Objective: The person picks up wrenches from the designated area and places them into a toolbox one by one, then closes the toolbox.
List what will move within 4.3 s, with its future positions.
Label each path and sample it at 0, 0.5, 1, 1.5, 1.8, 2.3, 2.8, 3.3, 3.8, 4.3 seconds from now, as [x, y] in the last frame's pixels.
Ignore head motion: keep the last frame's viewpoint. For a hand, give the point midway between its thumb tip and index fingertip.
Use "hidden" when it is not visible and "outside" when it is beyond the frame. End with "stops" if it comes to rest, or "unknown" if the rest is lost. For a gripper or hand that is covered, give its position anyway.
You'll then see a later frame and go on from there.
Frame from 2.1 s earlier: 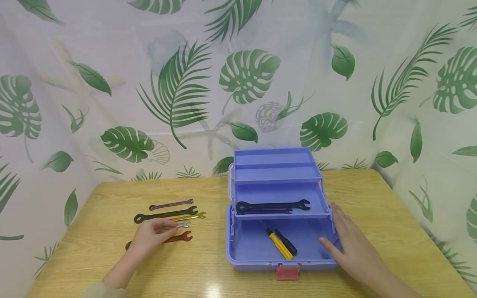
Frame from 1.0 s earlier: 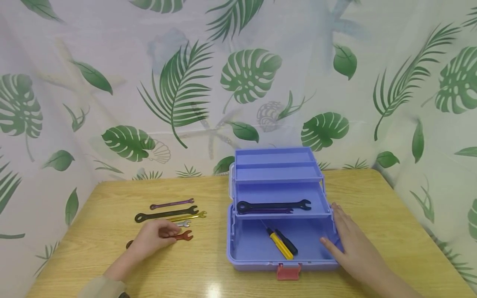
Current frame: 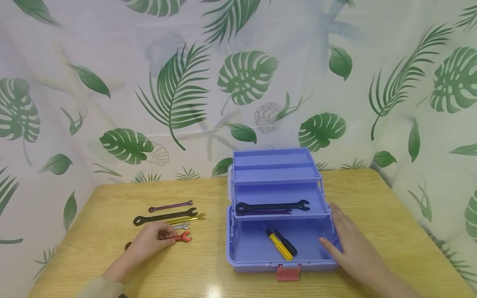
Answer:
red wrench: [171, 238] [171, 238] [170, 235] [179, 229] [185, 226] [196, 219] [209, 210] [228, 204] [250, 199] [268, 198]
left hand: [190, 232] [191, 231] [189, 228] [196, 222] [201, 219] [212, 212] [224, 204] [242, 199] [262, 194] [278, 193]

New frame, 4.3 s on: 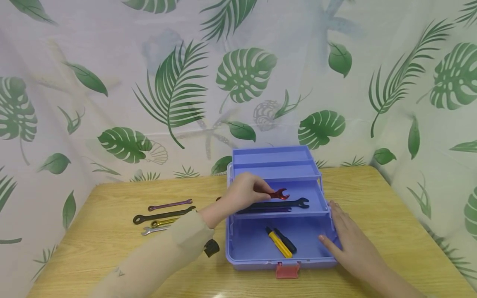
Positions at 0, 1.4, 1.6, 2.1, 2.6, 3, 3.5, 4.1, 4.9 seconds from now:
red wrench: [268, 196] [286, 202] [287, 203] [289, 205] [286, 207] stops
left hand: [277, 192] [291, 196] [291, 196] [295, 194] [290, 190] [283, 190] [267, 187] [246, 186] [221, 186]

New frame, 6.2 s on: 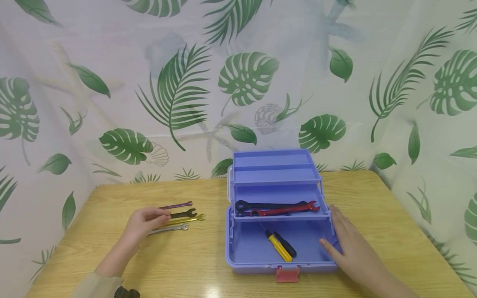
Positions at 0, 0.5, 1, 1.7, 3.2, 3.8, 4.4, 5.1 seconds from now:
silver wrench: [165, 230] [165, 230] [165, 230] [165, 230] [166, 232] [166, 233] [169, 234] [178, 229]
left hand: [183, 210] [180, 215] [181, 217] [183, 222] [184, 226] [184, 225] [187, 226] [196, 223]

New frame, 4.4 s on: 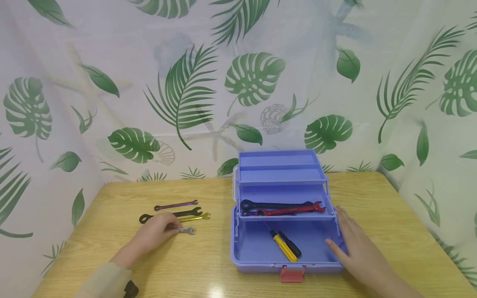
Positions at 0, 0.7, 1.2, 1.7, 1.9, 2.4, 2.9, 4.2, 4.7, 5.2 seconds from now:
silver wrench: [177, 231] [187, 227] [195, 218] [203, 210] [207, 206] [220, 201] [238, 199] [279, 204] [281, 206] [275, 204]
left hand: [192, 224] [201, 222] [209, 214] [217, 206] [220, 203] [232, 197] [249, 195] [285, 198] stops

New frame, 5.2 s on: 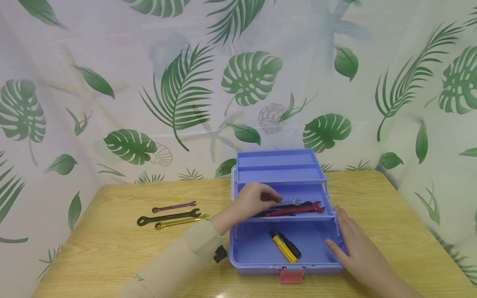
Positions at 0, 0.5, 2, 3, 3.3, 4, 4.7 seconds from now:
left hand: [282, 197] [279, 195] [226, 184] [201, 191] [197, 193] [191, 196] [192, 200]

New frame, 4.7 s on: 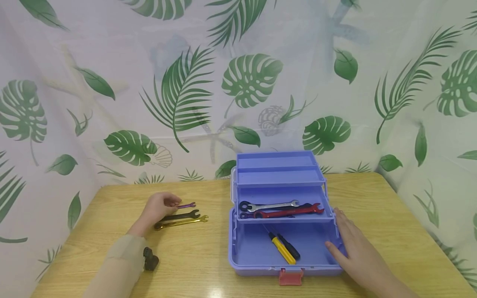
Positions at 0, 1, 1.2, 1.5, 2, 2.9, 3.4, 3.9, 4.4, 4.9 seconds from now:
small purple wrench: [179, 206] [179, 213] [179, 214] [180, 212] [181, 205] [186, 199] [198, 197] [220, 193] [247, 194] [275, 197]
left hand: [191, 201] [192, 205] [192, 205] [194, 205] [195, 204] [201, 196] [212, 194] [228, 192] [251, 189] [272, 193]

